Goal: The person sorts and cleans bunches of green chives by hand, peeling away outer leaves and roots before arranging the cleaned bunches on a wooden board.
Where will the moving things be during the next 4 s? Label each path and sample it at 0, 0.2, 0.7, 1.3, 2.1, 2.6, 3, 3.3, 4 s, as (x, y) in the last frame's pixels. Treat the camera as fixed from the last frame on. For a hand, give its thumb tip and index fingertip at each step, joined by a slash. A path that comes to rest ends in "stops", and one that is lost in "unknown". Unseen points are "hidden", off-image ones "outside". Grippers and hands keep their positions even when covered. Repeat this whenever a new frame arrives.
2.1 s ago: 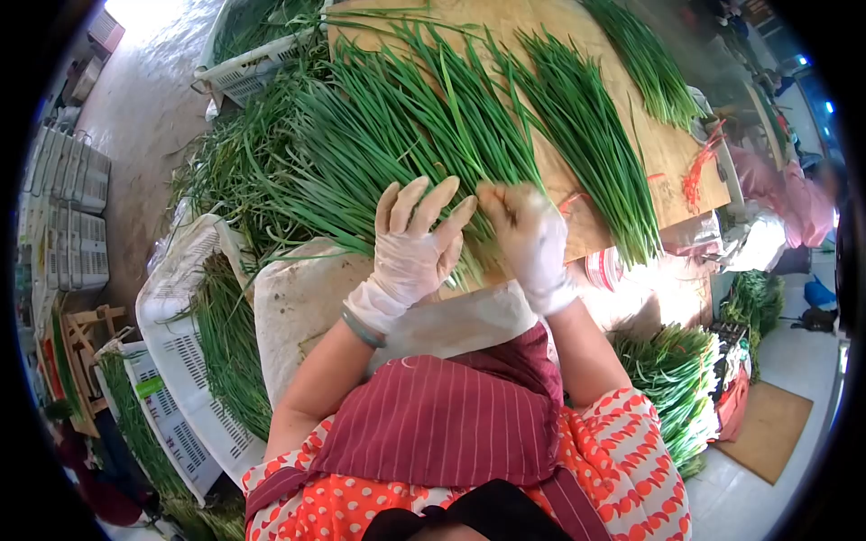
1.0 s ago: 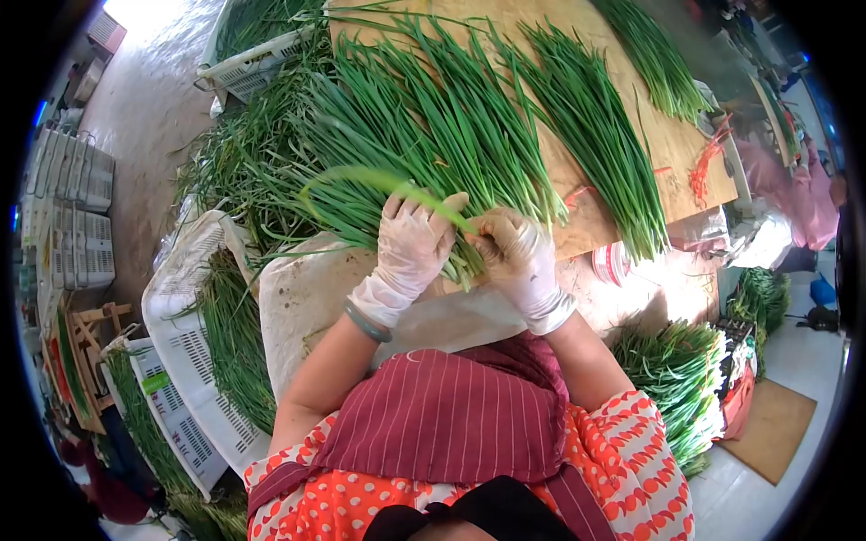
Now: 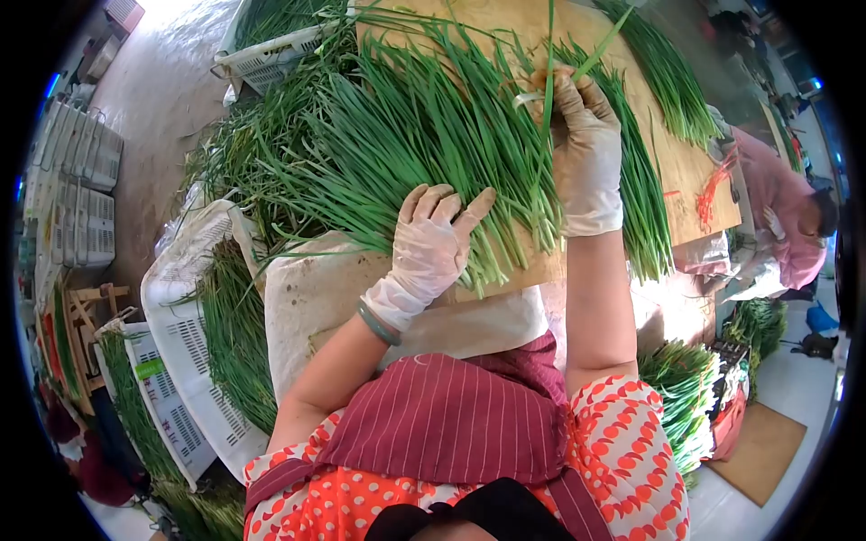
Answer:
bunch of green chives: (426, 151) (419, 149) (421, 154) (432, 152) (437, 154) (435, 151) (437, 154) (430, 149) (445, 153)
yellowish chive leaf: (575, 70) (513, 92) hidden hidden hidden hidden hidden hidden hidden
left hand: (458, 227)/(489, 191) (461, 224)/(486, 184) (459, 223)/(477, 194) (447, 228)/(465, 201) (444, 228)/(458, 218) (446, 230)/(461, 212) (443, 230)/(460, 216) (444, 228)/(461, 214) (454, 226)/(475, 216)
right hand: (556, 76)/(542, 69) (489, 107)/(480, 105) (430, 42)/(431, 17) (532, 180)/(534, 163) (502, 220)/(498, 197) (494, 211)/(495, 208) (483, 197)/(482, 183) (464, 166)/(464, 166) (594, 204)/(568, 202)

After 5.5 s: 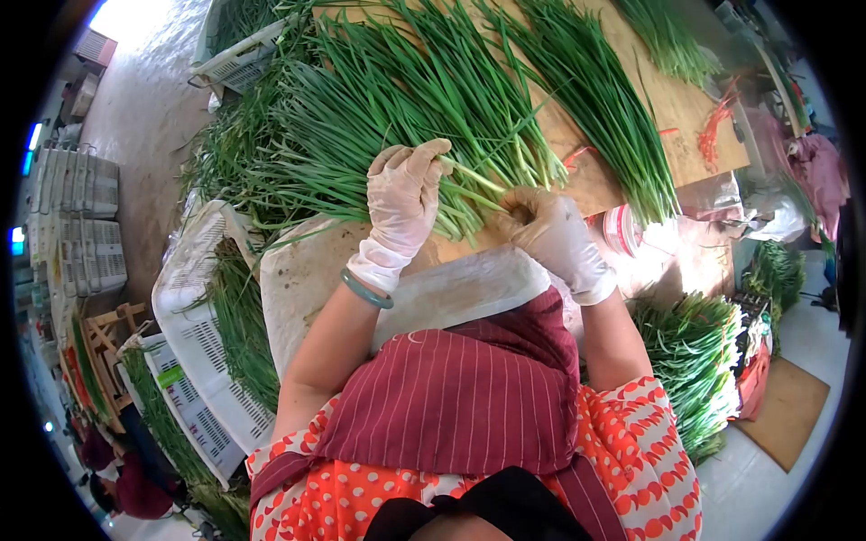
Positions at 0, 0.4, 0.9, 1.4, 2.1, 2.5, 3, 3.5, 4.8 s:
bunch of green chives: (406, 111) (390, 114) (371, 126) (367, 123) (396, 108) (394, 109) (381, 120) (378, 103) (363, 98)
left hand: (442, 159)/(448, 145) (445, 180)/(456, 158) (445, 186)/(457, 159) (437, 180)/(453, 149) (444, 178)/(453, 166) (444, 178)/(455, 160) (443, 179)/(454, 155) (455, 173)/(461, 127) (472, 188)/(471, 163)
right hand: (497, 221)/(502, 210) (529, 168)/(529, 154) (381, 102)/(382, 93) (402, 86)/(405, 81) (536, 142)/(551, 139) (473, 73)/(505, 53) (492, 133)/(497, 92) (486, 139)/(494, 119) outside

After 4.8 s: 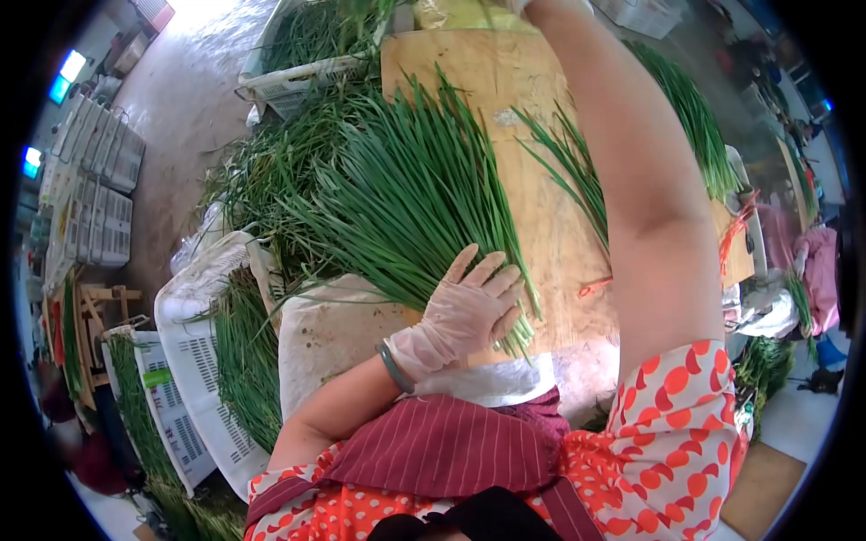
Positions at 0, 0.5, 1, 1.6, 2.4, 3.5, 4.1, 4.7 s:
bunch of green chives: (426, 196) (428, 165) (462, 223) (484, 221) (485, 224) (488, 225) (490, 233) (450, 240)
left hand: (513, 309)/(515, 284) (530, 311)/(527, 296) (406, 302)/(400, 270) (482, 267)/(426, 204) (473, 278)/(468, 238) (450, 247)/(457, 258) (441, 254)/(396, 213) (426, 245)/(427, 224)
right hand: (489, 3)/outside (411, 263)/(374, 243) (478, 221)/(478, 165) (527, 309)/(557, 253) (510, 308)/(519, 263) (468, 323)/(465, 306) (564, 304)/(548, 210) (446, 268)/(481, 228)

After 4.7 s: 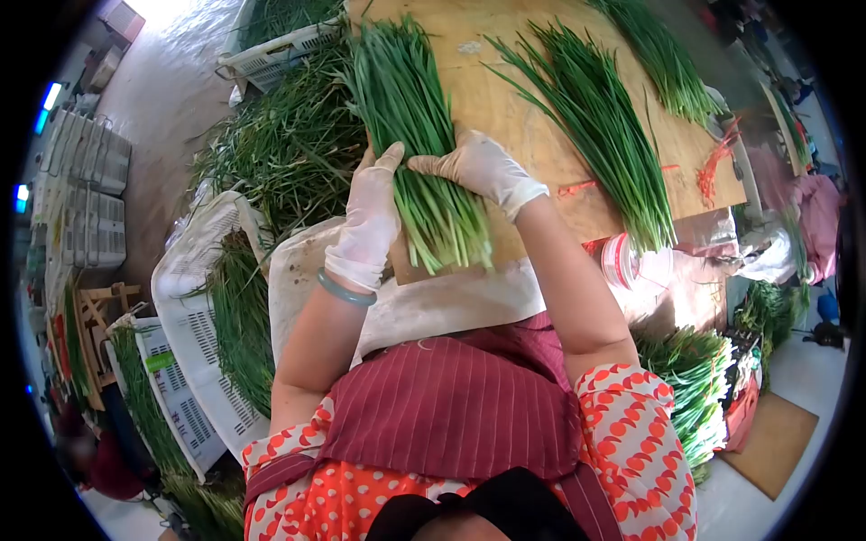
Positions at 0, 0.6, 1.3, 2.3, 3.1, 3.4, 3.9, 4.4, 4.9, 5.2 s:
bunch of green chives: (419, 142) (416, 154) (420, 152) (425, 54) (436, 135) (436, 134) (387, 141) (553, 105) (588, 122) (585, 118)
left hand: (396, 147)/(397, 133) (405, 142)/(423, 139) (424, 141)/(423, 131) (470, 104)/(430, 63) (425, 96)/(428, 104) (410, 94)/(415, 98) (385, 124)/(395, 121) (573, 89)/(583, 88) (595, 126)/(596, 123) (586, 135)/(576, 117)
right hand: (416, 161)/(450, 133) (394, 191)/(401, 158) (409, 171)/(415, 148) (416, 152)/(462, 56) (470, 123)/(491, 97) (509, 142)/(536, 124) (392, 175)/(434, 135) (575, 153)/(612, 100) (597, 196)/(632, 130) (601, 167)/(621, 123)

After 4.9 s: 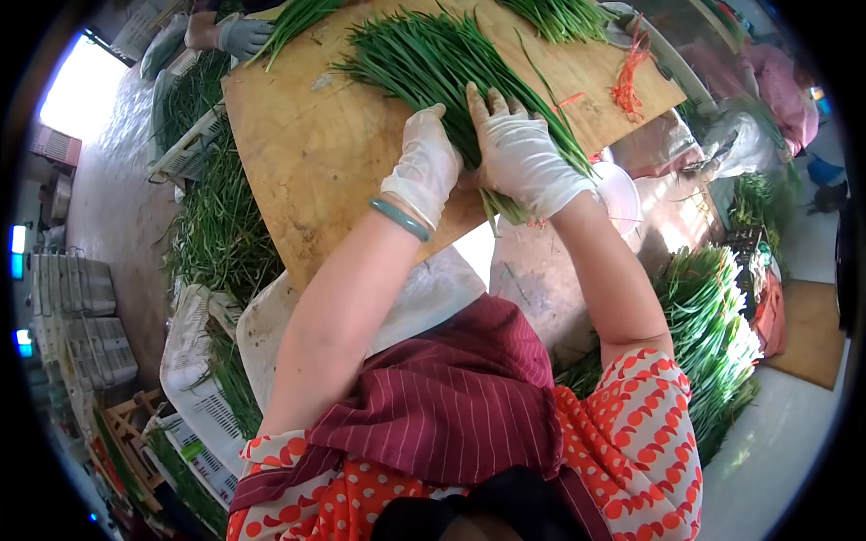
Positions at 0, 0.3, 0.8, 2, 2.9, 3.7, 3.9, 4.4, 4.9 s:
bunch of green chives: (453, 95) (451, 92) (462, 70) stops
bunch of green chives with muddy roots: hidden hidden hidden hidden hidden (246, 347) (243, 347) (213, 400) (214, 401)
left hand: (438, 100)/(445, 95) (428, 115)/(420, 101) (440, 166)/(442, 163) (245, 290)/(246, 276) (224, 327)/(208, 351) (230, 332)/(219, 346) (228, 342)/(221, 348) (209, 394)/(202, 391) (209, 360)/(199, 368)
right hand: (470, 170)/(478, 83) (471, 137)/(470, 82) (490, 124)/(491, 73) (399, 308)/(373, 249) (235, 298)/(217, 288) (234, 298)/(221, 286) (237, 294)/(223, 284) (199, 380)/(183, 349) (191, 377)/(184, 369)

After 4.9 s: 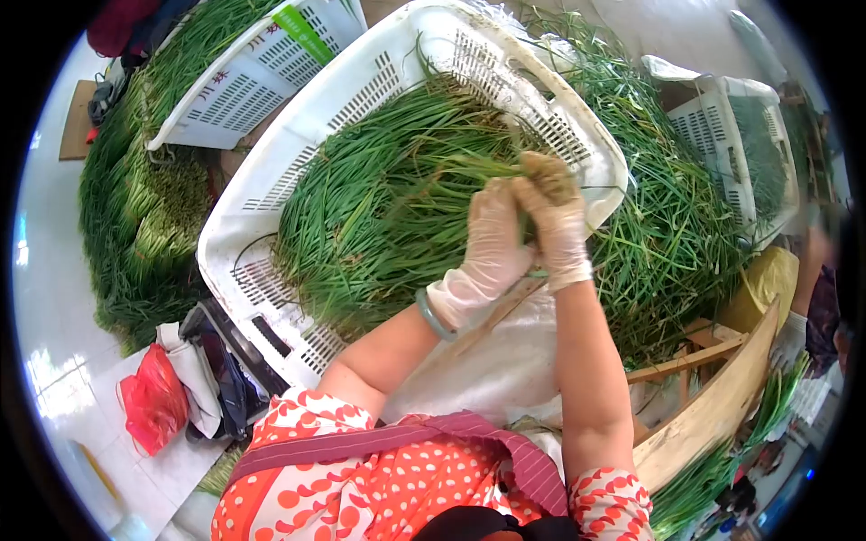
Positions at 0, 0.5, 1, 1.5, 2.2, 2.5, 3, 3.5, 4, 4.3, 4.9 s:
bunch of green chives with muddy roots: (453, 210) (623, 236) (718, 292) (721, 378) hidden (752, 510) hidden (777, 439) (813, 381) hidden (794, 386)
left hand: (543, 236)/(519, 181) (419, 295)/(401, 236) (645, 379)/(652, 351) (745, 379)/(745, 370) (720, 533)/(748, 509) (709, 509)/(750, 480) unknown
right hand: (517, 181)/(530, 158) (765, 244)/(754, 221) (790, 377)/(788, 351) (701, 468)/(704, 438) unknown

